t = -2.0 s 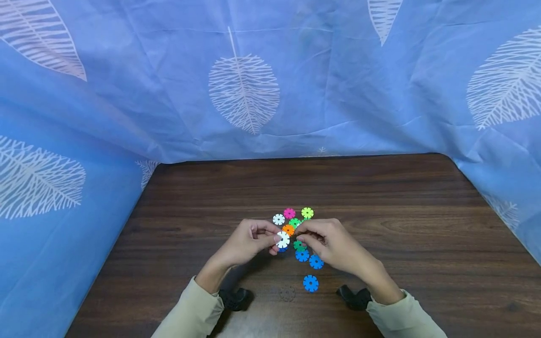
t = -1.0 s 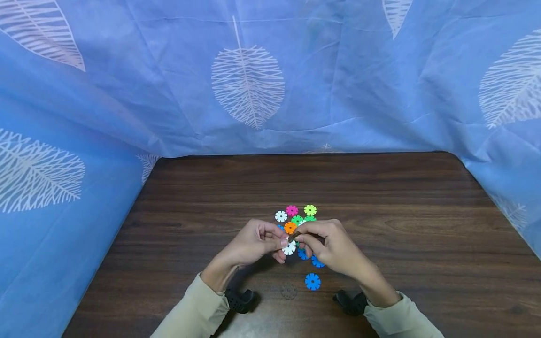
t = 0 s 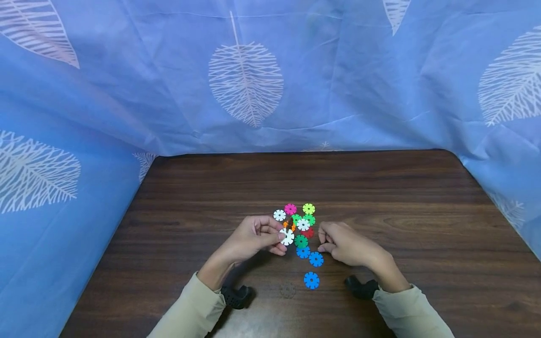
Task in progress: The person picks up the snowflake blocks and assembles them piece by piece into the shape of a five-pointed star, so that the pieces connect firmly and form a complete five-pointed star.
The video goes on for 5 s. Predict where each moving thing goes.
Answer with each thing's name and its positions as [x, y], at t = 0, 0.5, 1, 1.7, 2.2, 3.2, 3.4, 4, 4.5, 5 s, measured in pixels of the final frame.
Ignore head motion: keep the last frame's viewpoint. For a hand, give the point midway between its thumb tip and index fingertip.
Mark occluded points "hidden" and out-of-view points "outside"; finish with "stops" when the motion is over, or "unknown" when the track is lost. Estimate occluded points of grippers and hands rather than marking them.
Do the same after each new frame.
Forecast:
white snowflake block: [287, 237] [288, 235] [287, 236] [290, 237] [316, 187] stops
brown snowflake block: [291, 225] [292, 222] [292, 224] [296, 224] [322, 184] stops
brown snowflake block: hidden [300, 229] [299, 230] [299, 232] [308, 216] [323, 189] stops
blue snowflake block: [283, 244] [283, 244] [283, 244] [283, 244] [283, 244] [277, 247] [279, 245] [286, 239] [287, 232] [288, 231]
white snowflake block: [303, 224] [303, 224] [303, 224] [303, 224] [303, 224] [302, 226] [299, 224] [293, 229] [293, 220] [290, 220]
left hand: [291, 236] [293, 234] [292, 236] [296, 234] [293, 247] [288, 251] [289, 245] [295, 233] [295, 227] [293, 228]
right hand: [326, 245] [310, 231] [307, 233] [308, 235] [333, 189] [308, 225] [304, 228] [299, 234] [303, 229] [308, 241]

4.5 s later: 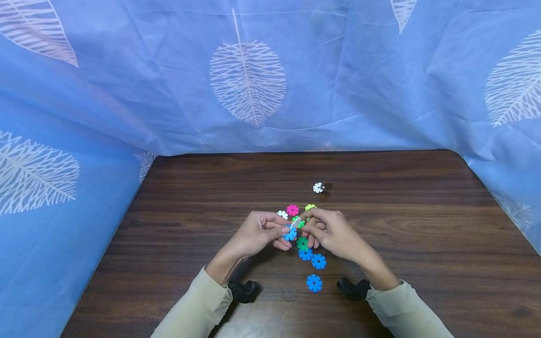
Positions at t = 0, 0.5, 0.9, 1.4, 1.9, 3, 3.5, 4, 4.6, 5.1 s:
blue snowflake block: [290, 234] [291, 233] [291, 233] [291, 234] [293, 237] [339, 185] stops
white snowflake block: [296, 223] [293, 222] [294, 221] [294, 221] [296, 224] hidden [349, 182] stops
dark green snowflake block: [303, 243] [307, 241] [303, 226] [301, 226] [303, 229] hidden [347, 187] stops
red snowflake block: [309, 235] [309, 235] [309, 235] [309, 235] [309, 235] [309, 235] [309, 233] [295, 227] stops
left hand: [298, 230] [295, 230] [296, 229] [296, 229] [298, 232] [280, 239] [289, 236] [289, 233] [291, 230] [285, 225]
right hand: [306, 231] [311, 243] [310, 229] [306, 230] [308, 234] [344, 200] [315, 234] [305, 230] [302, 234] [305, 252]

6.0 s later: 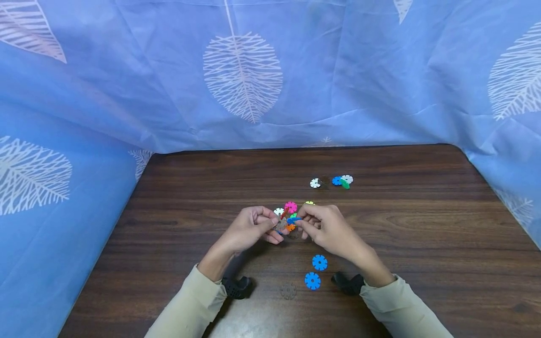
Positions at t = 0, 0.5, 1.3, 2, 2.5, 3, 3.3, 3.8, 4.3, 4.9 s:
brown snowflake block: [281, 226] [283, 226] [342, 205] [351, 202] [357, 199] stops
red snowflake block: [286, 217] [286, 216] [349, 200] [360, 198] [368, 196] stops
blue snowflake block: [293, 221] [293, 222] [349, 205] [358, 203] [365, 201] stops
blue snowflake block: [277, 230] [277, 230] [277, 230] [278, 232] [275, 228] [279, 223] [276, 217] [279, 216] stops
light green snowflake block: [313, 219] [313, 219] [313, 219] [313, 219] [311, 220] [293, 212] [289, 212] [292, 210] [289, 213] [286, 206]
right hand: [303, 225] [300, 227] [359, 210] [351, 207] [316, 223] [300, 219] [297, 218] [300, 215] [296, 216] [320, 260]

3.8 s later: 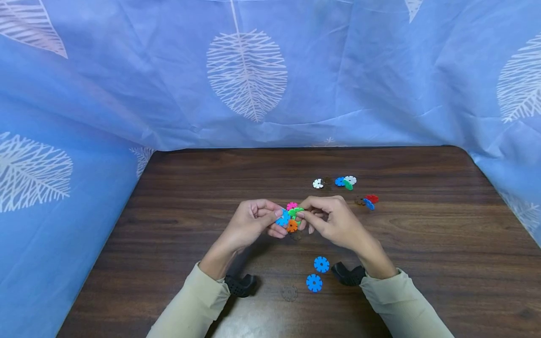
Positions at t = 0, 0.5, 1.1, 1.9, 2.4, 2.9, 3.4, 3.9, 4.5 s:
blue snowflake block: [282, 218] [284, 220] [284, 217] [293, 223] [295, 225] [297, 227] [296, 231] [312, 224] [357, 217]
light green snowflake block: [296, 211] [293, 214] [289, 207] [296, 210] [299, 212] [302, 214] [302, 218] [321, 217] [366, 214]
blue snowflake block: [321, 265] [321, 265] [321, 263] [306, 218] [309, 218] [307, 222] [304, 225] [324, 224] [365, 220]
left hand: [291, 214] [290, 215] [288, 214] [296, 221] [299, 223] [301, 225] [300, 226] [305, 233] [292, 216]
right hand: [304, 217] [299, 218] [323, 262] [315, 223] [316, 222] [314, 225] [313, 228] [334, 229] [375, 224]

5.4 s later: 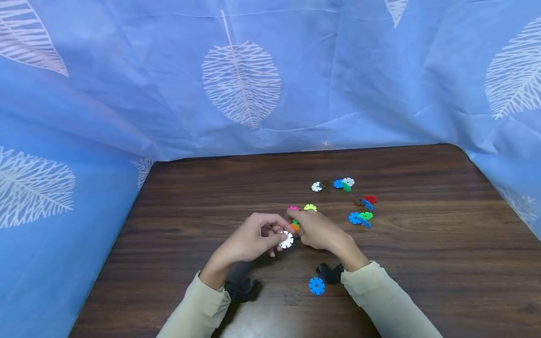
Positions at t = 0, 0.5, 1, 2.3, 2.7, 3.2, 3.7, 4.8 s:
white snowflake block: [286, 239] [281, 224] [278, 224] [277, 217] [280, 221] [265, 216] [269, 214] [268, 213]
orange snowflake block: [295, 227] [293, 219] [289, 220] [282, 205] [286, 209] [275, 208] [280, 215] [282, 213]
brown snowflake block: hidden hidden hidden [289, 218] [289, 218] [277, 218] [280, 221] hidden
light green snowflake block: [295, 223] [295, 223] [295, 223] [295, 223] [295, 223] [295, 223] [298, 219] [291, 209]
left hand: [295, 235] [289, 222] [289, 218] [282, 213] [285, 216] [275, 211] [279, 212] [286, 213]
right hand: [299, 227] [299, 222] [296, 221] [298, 223] [295, 221] [298, 216] [304, 220] [299, 213]

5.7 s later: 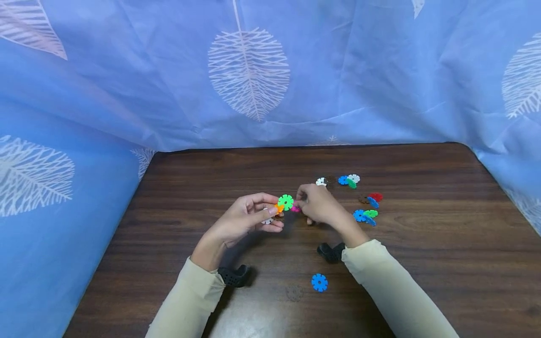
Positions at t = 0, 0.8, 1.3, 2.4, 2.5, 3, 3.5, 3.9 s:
blue snowflake block: [359, 216] [359, 216] [359, 216] [309, 204] [311, 203] [311, 206] [318, 208] [318, 209]
light green snowflake block: [370, 213] [370, 213] [370, 213] [313, 212] [313, 211] [314, 217] [315, 222] [317, 215]
blue snowflake block: [370, 221] [370, 221] [370, 221] [306, 215] [306, 213] [300, 213] [306, 214] [307, 213]
orange snowflake block: [279, 209] [275, 221] [280, 220] hidden hidden hidden [288, 224] [290, 223]
light green snowflake block: [286, 202] [285, 212] [290, 216] [300, 231] [299, 229] [298, 229] [295, 222] [298, 220]
pink snowflake block: [296, 207] [299, 217] [300, 220] [300, 220] [300, 220] [300, 220] [300, 220] hidden
left hand: [286, 209] [289, 212] [293, 213] [310, 226] [309, 225] [305, 225] [301, 219] [302, 218]
right hand: [301, 202] [307, 219] unknown

